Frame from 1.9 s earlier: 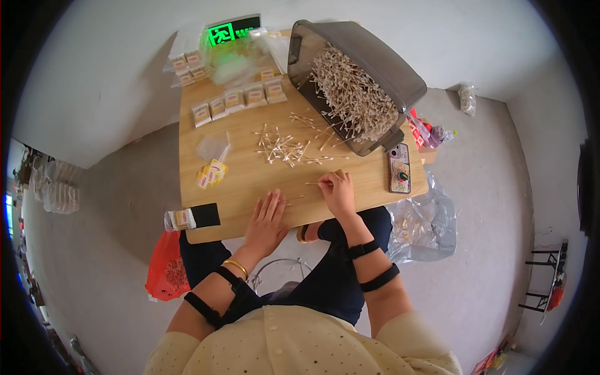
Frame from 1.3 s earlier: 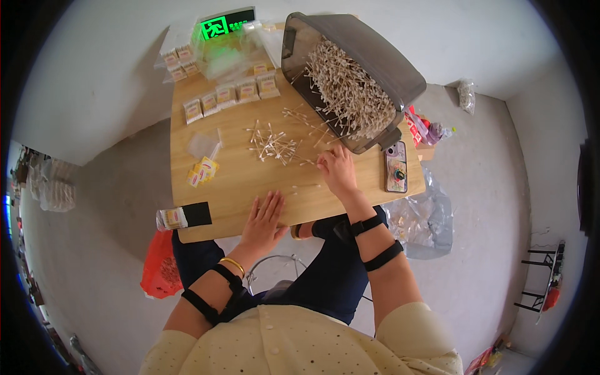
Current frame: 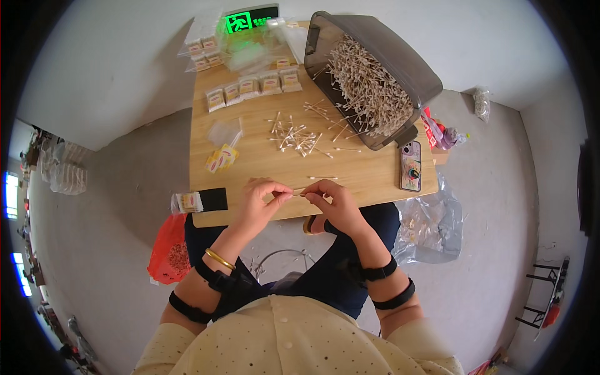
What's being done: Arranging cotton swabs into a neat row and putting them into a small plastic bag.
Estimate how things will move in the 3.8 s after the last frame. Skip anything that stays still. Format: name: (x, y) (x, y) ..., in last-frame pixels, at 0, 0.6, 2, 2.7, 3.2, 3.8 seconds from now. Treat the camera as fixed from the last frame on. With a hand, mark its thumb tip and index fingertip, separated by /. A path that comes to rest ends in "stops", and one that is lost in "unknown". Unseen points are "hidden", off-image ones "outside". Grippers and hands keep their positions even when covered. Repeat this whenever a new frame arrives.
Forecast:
row of cotton swabs: (300, 192) (289, 200) (293, 193) (302, 189) (296, 195) (301, 187)
left hand: (289, 196)/(288, 193) (276, 201)/(274, 199) (259, 208)/(254, 189) (302, 218)/(300, 189) (296, 217)/(294, 189) (303, 208)/(299, 180)
right hand: (309, 197)/(307, 195) (303, 207)/(304, 202) (339, 182)/(340, 176) (328, 157)/(330, 151) (322, 179)/(324, 175) (322, 162)/(323, 157)

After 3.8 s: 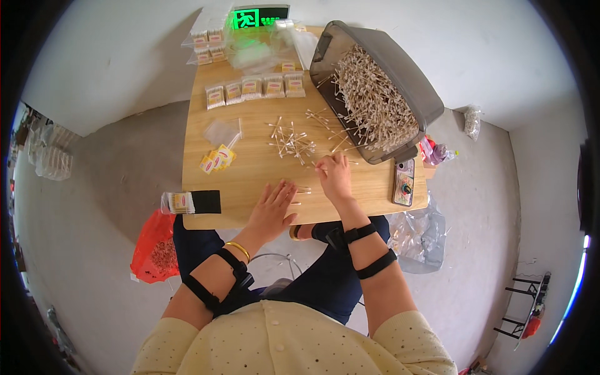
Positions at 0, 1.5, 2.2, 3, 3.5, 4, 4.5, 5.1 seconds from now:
row of cotton swabs: (297, 195) (301, 192) (300, 191) (300, 194) (298, 196) (299, 195) (302, 189) (306, 187)
left hand: (296, 215)/(294, 187) (299, 218)/(293, 188) (295, 212)/(292, 185) (292, 218)/(290, 191) (291, 218)/(289, 191) (298, 208)/(293, 183) (300, 203)/(296, 174) (304, 206)/(299, 178)
right hand: (318, 171)/(319, 166) (338, 165)/(340, 161) (337, 151)/(338, 146) (336, 149)/(334, 141) (328, 171)/(329, 169) (301, 174)/(301, 171) (323, 185)/(322, 180) (326, 133)/(326, 129)

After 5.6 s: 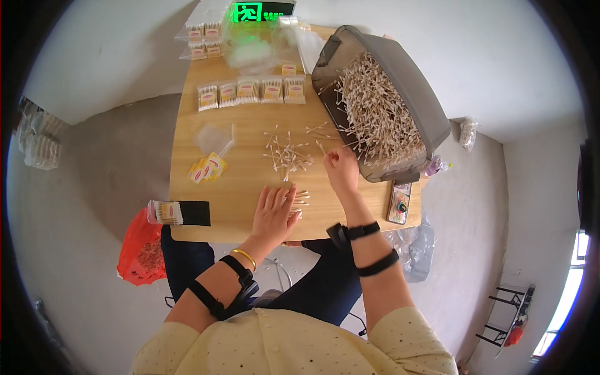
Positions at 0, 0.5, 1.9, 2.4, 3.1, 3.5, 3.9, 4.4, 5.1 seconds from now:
row of cotton swabs: (299, 200) (291, 204) hidden (281, 198) (283, 203) stops
left hand: (299, 214)/(295, 186) (288, 222)/(282, 192) (292, 224)/(288, 192) (283, 202)/(269, 175) (293, 206)/(274, 173) (243, 200)/(243, 182) (243, 203)/(247, 187) unknown
right hand: (327, 159)/(330, 158) (301, 186)/(299, 184) (288, 198)/(286, 180) (292, 195)/(290, 178) (286, 196)/(286, 177) (306, 211)/(301, 201) (290, 231)/(285, 215) (288, 225)/(285, 212) (286, 218)/(284, 208)

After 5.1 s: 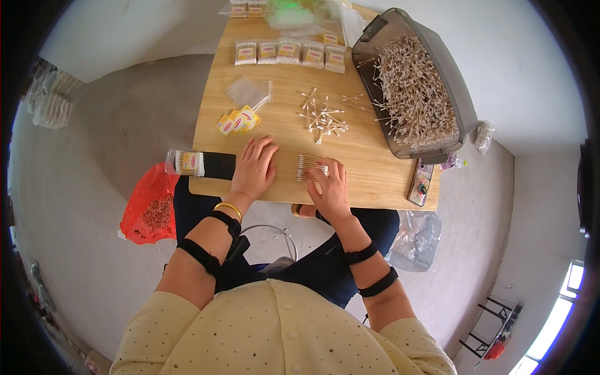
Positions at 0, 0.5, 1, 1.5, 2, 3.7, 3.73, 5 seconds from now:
row of cotton swabs: (311, 169) (311, 169) (311, 170) (309, 169) (310, 174) (221, 162) (221, 162) (207, 163)
right hand: (311, 182)/(311, 172) (313, 179)/(311, 168) (315, 174)/(313, 162) (316, 169)/(314, 157) (312, 188)/(327, 157) (224, 173)/(231, 145) (224, 173)/(230, 146) (206, 183)/(223, 147)

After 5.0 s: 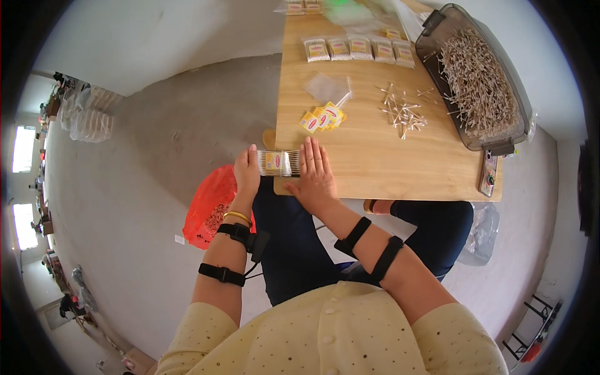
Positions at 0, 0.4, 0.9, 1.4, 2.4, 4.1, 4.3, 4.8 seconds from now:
small clear plastic bag with yellow label: (274, 163) (274, 164) (269, 162) (263, 161) (242, 158) (387, 198) (384, 189) (373, 175)
left hand: (252, 144)/(255, 156) (246, 152)/(255, 155) (265, 155)/(262, 152) (265, 155)/(263, 153) (241, 157)/(248, 145) (384, 192)/(383, 176) (370, 171)/(366, 165) (363, 168)/(360, 166)
right hand: (286, 184)/(303, 146) (300, 174)/(303, 148) (287, 170)/(286, 152) (289, 171)/(279, 164) (271, 162)/(273, 159) (404, 179)/(395, 174) (396, 169)/(389, 164) (382, 169)/(381, 163)

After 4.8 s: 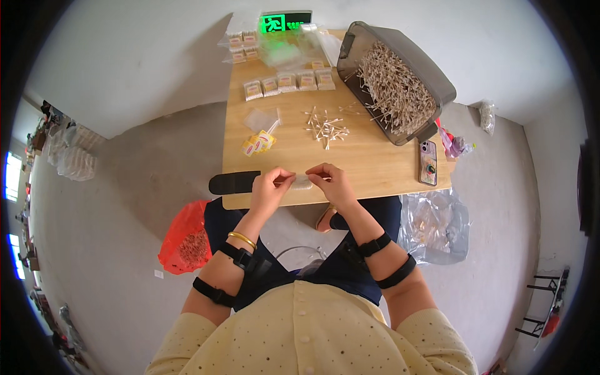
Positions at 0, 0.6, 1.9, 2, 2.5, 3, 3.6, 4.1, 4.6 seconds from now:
small clear plastic bag with yellow label: (300, 182) (301, 187) (301, 184) (297, 184) (295, 185) (299, 198) (313, 196) (306, 223) (296, 226)
left hand: (292, 178)/(290, 177) (293, 186)/(292, 185) (295, 183)/(287, 182) (298, 187)/(291, 179) (304, 188)/(303, 177) (313, 205)/(311, 181) (290, 212)/(295, 187) (282, 237)/(285, 210) (279, 231)/(283, 213)
right hand: (310, 177)/(309, 172) (309, 182)/(311, 181) (309, 180)/(310, 184) (310, 178)/(311, 183) (316, 162)/(315, 170) (313, 176)/(312, 173) (351, 188)/(345, 187) (342, 223)/(336, 211) (330, 229)/(325, 217)

